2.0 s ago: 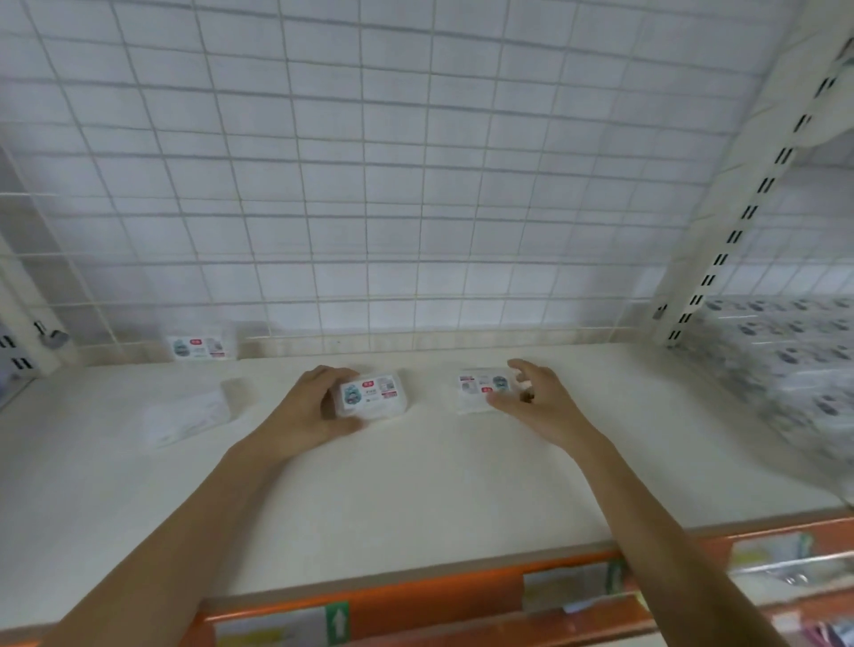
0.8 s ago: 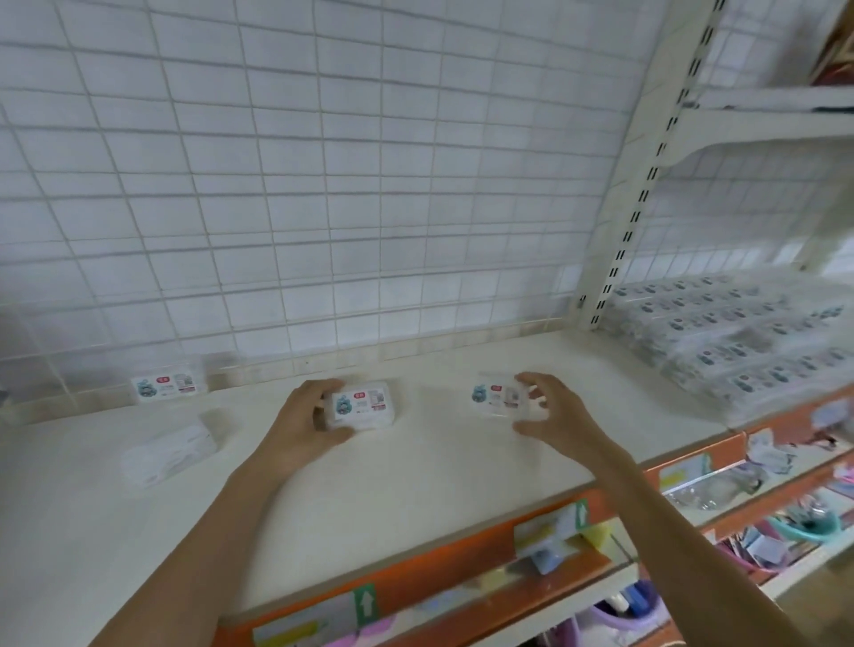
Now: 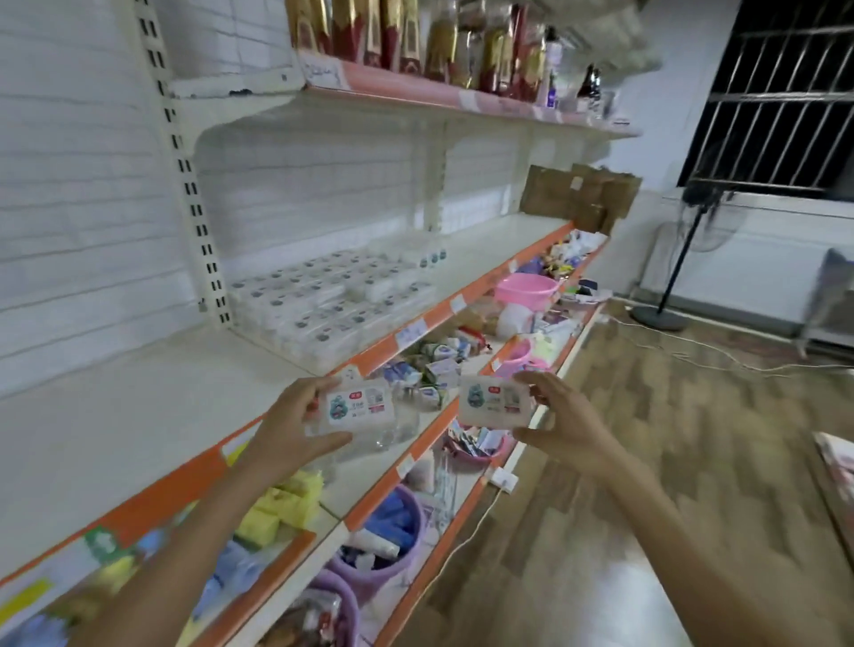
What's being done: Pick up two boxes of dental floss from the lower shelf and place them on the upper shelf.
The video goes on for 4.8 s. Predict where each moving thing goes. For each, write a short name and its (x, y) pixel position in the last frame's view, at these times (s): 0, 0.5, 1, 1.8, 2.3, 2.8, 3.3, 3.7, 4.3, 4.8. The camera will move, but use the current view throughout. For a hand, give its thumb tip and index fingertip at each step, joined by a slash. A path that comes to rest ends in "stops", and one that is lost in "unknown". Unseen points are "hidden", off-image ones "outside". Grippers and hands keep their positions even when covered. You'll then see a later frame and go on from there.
clear dental floss box: (358, 406) (445, 357) (389, 283) (311, 310) (310, 311) (327, 302) (327, 302) (327, 302) hidden hidden
clear dental floss box: (494, 402) (566, 376) (461, 268) (348, 291) (349, 292) (357, 288) (357, 288) (357, 288) hidden hidden
left hand: (353, 438)/(344, 387) (446, 376)/(435, 341) (392, 300)/(378, 270) (314, 329)/(281, 312) (313, 329)/(286, 313) (324, 322)/(303, 303) (458, 429)/(435, 419) (532, 603)/(488, 596) outside unknown
right hand: (515, 434)/(514, 377) (579, 404)/(579, 361) (477, 286)/(467, 255) (364, 298)/(341, 277) (363, 292)/(346, 287) (400, 277)/(381, 263) (498, 342)/(477, 330) (513, 434)/(478, 421) (287, 583)/(213, 572) outside

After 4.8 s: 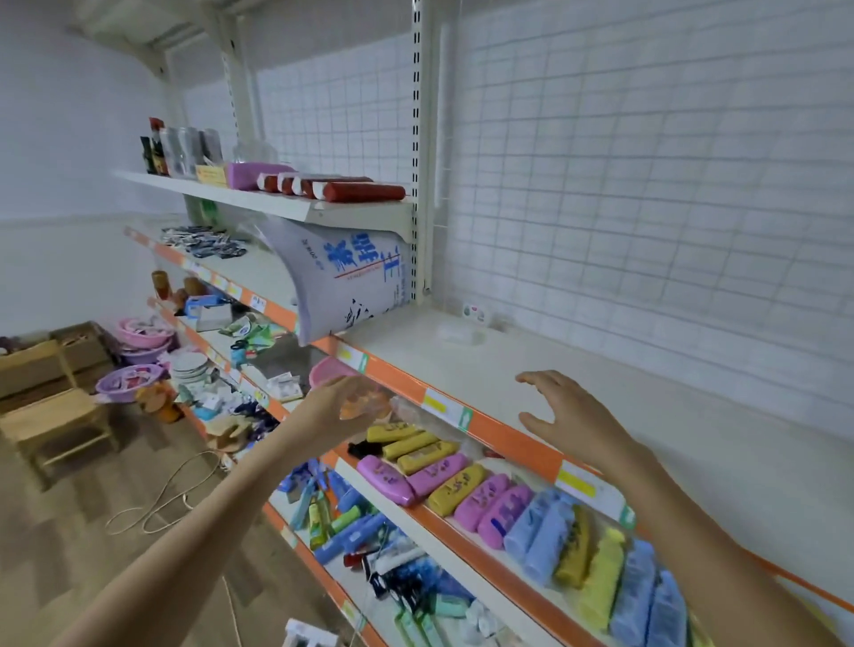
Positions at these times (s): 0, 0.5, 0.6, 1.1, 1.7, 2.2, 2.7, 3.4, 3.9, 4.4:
clear dental floss box: (459, 332) (459, 332) (459, 332) (456, 331) (447, 328) (448, 326) (501, 337) outside outside outside
clear dental floss box: (476, 315) (476, 315) (476, 315) (475, 313) (500, 344) (504, 347) (589, 389) hidden hidden hidden
left hand: (371, 413)/(376, 386) (418, 348)/(421, 329) (430, 346)/(434, 325) (448, 338)/(455, 320) (446, 306)/(448, 320) (433, 330)/(452, 323) (483, 349)/(507, 325) outside outside outside
right hand: (520, 412)/(515, 374) (477, 331)/(479, 312) (477, 326)/(478, 309) (478, 314)/(480, 301) (513, 337)/(504, 330) (492, 354)/(516, 340) (578, 408)/(611, 374) unknown

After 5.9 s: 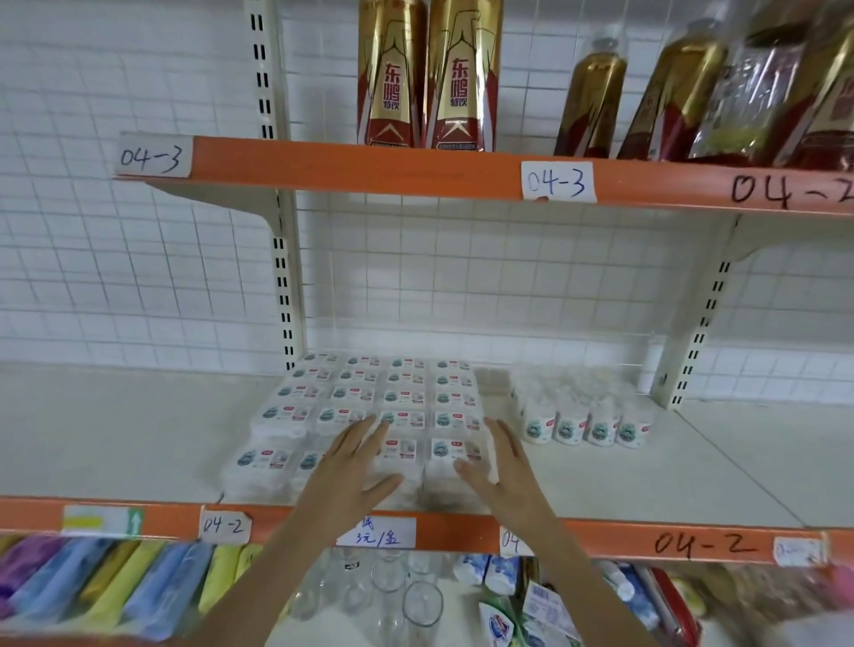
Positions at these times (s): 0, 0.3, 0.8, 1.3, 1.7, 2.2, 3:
left hand: (407, 480)/(389, 418) (401, 472)/(397, 422) (400, 462)/(399, 412) (522, 406)/(526, 393) (556, 412)/(551, 393) (555, 406)/(552, 388) (615, 410)/(613, 395)
right hand: (454, 457)/(483, 412) (457, 452)/(481, 422) (444, 461)/(453, 433) (595, 404)/(585, 396) (586, 410)/(574, 398) (589, 405)/(576, 389) (645, 413)/(637, 405)

